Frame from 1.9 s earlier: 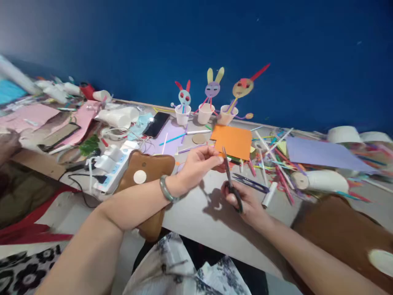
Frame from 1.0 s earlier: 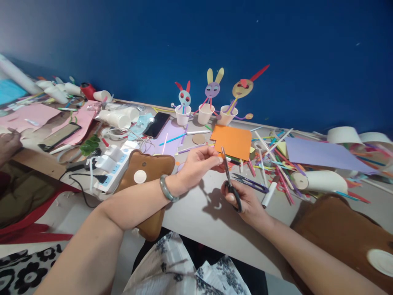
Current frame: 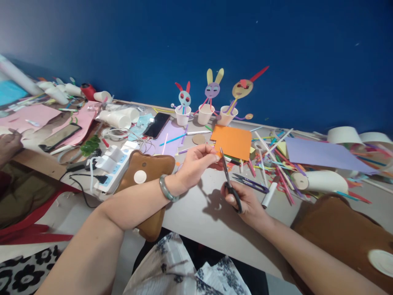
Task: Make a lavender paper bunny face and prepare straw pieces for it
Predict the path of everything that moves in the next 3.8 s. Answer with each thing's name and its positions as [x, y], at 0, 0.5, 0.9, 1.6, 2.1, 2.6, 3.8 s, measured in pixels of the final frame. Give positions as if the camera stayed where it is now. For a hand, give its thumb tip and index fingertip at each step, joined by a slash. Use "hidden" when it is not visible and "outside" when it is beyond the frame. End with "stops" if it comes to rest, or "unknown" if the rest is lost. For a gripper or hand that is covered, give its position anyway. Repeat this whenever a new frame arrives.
black-handled scissors: [228, 182] [228, 182] [235, 177] [216, 180] [216, 177] [213, 191] [214, 199]
lavender paper circle: hidden hidden hidden [172, 212] [172, 212] [172, 212] [174, 194]
small orange paper cutout: [218, 153] [217, 152] [217, 148] [172, 125] [185, 157] [186, 159] hidden
left hand: [226, 155]/[215, 158] [224, 153]/[215, 156] [220, 148]/[211, 153] [171, 123]/[166, 128] [187, 156]/[182, 157] [187, 163]/[181, 164] [191, 148]/[188, 150]
right hand: [221, 194]/[226, 198] [220, 192]/[226, 198] [225, 185]/[228, 194] [213, 186]/[227, 191] [219, 181]/[228, 183] [223, 195]/[225, 193] [184, 177]/[186, 177]

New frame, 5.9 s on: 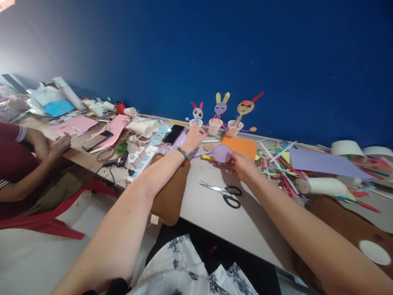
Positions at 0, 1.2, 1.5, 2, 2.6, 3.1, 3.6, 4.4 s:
black-handled scissors: [223, 192] [223, 192] [223, 190] [225, 193] [240, 163] [238, 171] stops
lavender paper circle: [222, 153] [221, 173] stops
small orange paper cutout: hidden [223, 155] [220, 153] [219, 152] [219, 152] [224, 161] [223, 164] [223, 165]
left hand: [207, 134]/[206, 137] [228, 155]/[219, 160] [224, 153]/[216, 157] [221, 152]/[212, 155] [222, 152]/[214, 155] [224, 163]/[217, 163] stops
right hand: [226, 153]/[225, 154] [228, 171]/[227, 168] [237, 195]/[236, 195] [237, 199]/[235, 199] [243, 173]/[250, 173] [237, 180]/[241, 183] [234, 184]/[241, 186] [235, 185]/[242, 187]

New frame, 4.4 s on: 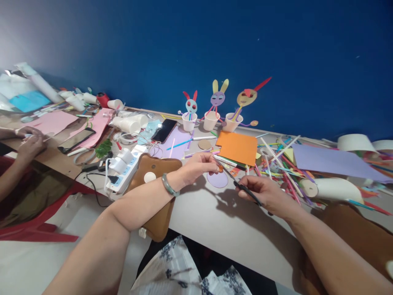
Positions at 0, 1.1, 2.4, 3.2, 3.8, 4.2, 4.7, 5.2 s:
black-handled scissors: [237, 183] hidden [211, 205] stops
small orange paper cutout: [220, 170] [211, 155] [220, 162] [215, 168] [218, 173] [221, 171] [233, 170] [225, 170]
left hand: [222, 170]/[214, 169] [212, 154]/[203, 157] [223, 165]/[215, 165] [204, 158]/[200, 154] [181, 166]/[183, 166] [203, 166]/[201, 165] [226, 167]/[223, 164] [223, 169]/[226, 166]

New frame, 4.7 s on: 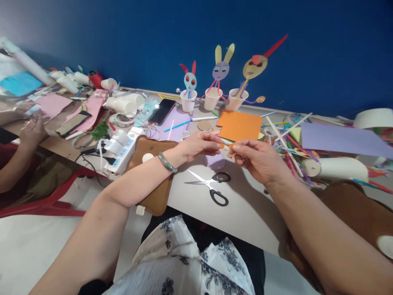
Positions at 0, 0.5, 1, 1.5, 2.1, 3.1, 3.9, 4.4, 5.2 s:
small orange paper cutout: [231, 148] [224, 150] [221, 151] [221, 150] [220, 150] [217, 150] hidden hidden hidden
left hand: [224, 146]/[222, 143] [221, 149]/[225, 146] [217, 150]/[223, 147] [215, 150]/[222, 147] [219, 150]/[222, 146] [215, 151]/[217, 147] [221, 152]/[225, 154] stops
right hand: [228, 146]/[233, 149] [223, 148]/[227, 152] [221, 148]/[225, 154] [224, 149]/[224, 153] [224, 148]/[223, 153] [235, 143]/[237, 146] [238, 158]/[238, 158] [240, 156]/[240, 157] [233, 149]/[238, 146]

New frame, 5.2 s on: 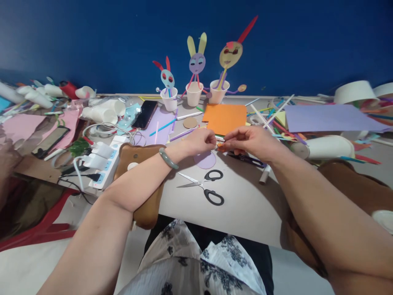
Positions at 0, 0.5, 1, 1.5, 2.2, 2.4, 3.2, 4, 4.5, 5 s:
small orange paper cutout: [221, 147] [223, 140] [222, 135] hidden hidden hidden hidden [218, 142] [213, 156] [215, 156]
left hand: [211, 147]/[213, 148] [226, 142]/[222, 141] [218, 136]/[220, 139] [207, 144]/[209, 147] [203, 150]/[206, 152] [204, 148]/[207, 150] [205, 144]/[210, 144] [211, 142]/[211, 138] [209, 141]/[210, 140] [210, 136]/[210, 134]
right hand: [220, 144]/[225, 141] [218, 138]/[226, 134] [218, 135]/[225, 133] [219, 144]/[217, 145] [222, 144]/[222, 148] [224, 144]/[223, 148] unknown

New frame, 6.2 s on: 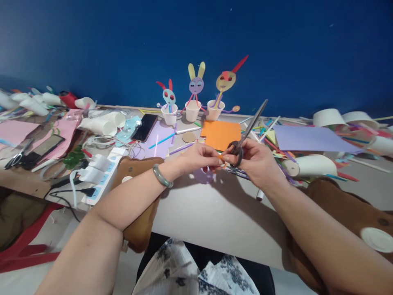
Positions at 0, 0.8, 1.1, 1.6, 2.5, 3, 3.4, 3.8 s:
black-handled scissors: [242, 141] [247, 138] [245, 138] [226, 152] [222, 152] stops
small orange paper cutout: [220, 160] [223, 154] [222, 154] [215, 139] stops
left hand: [225, 163]/[219, 167] [226, 157]/[219, 157] [226, 153]/[217, 153] [219, 135]/[209, 139] stops
right hand: [220, 158]/[231, 151] [222, 154]/[234, 150] [221, 154]/[233, 150] [212, 167]/[225, 161] [211, 170]/[225, 163] stops

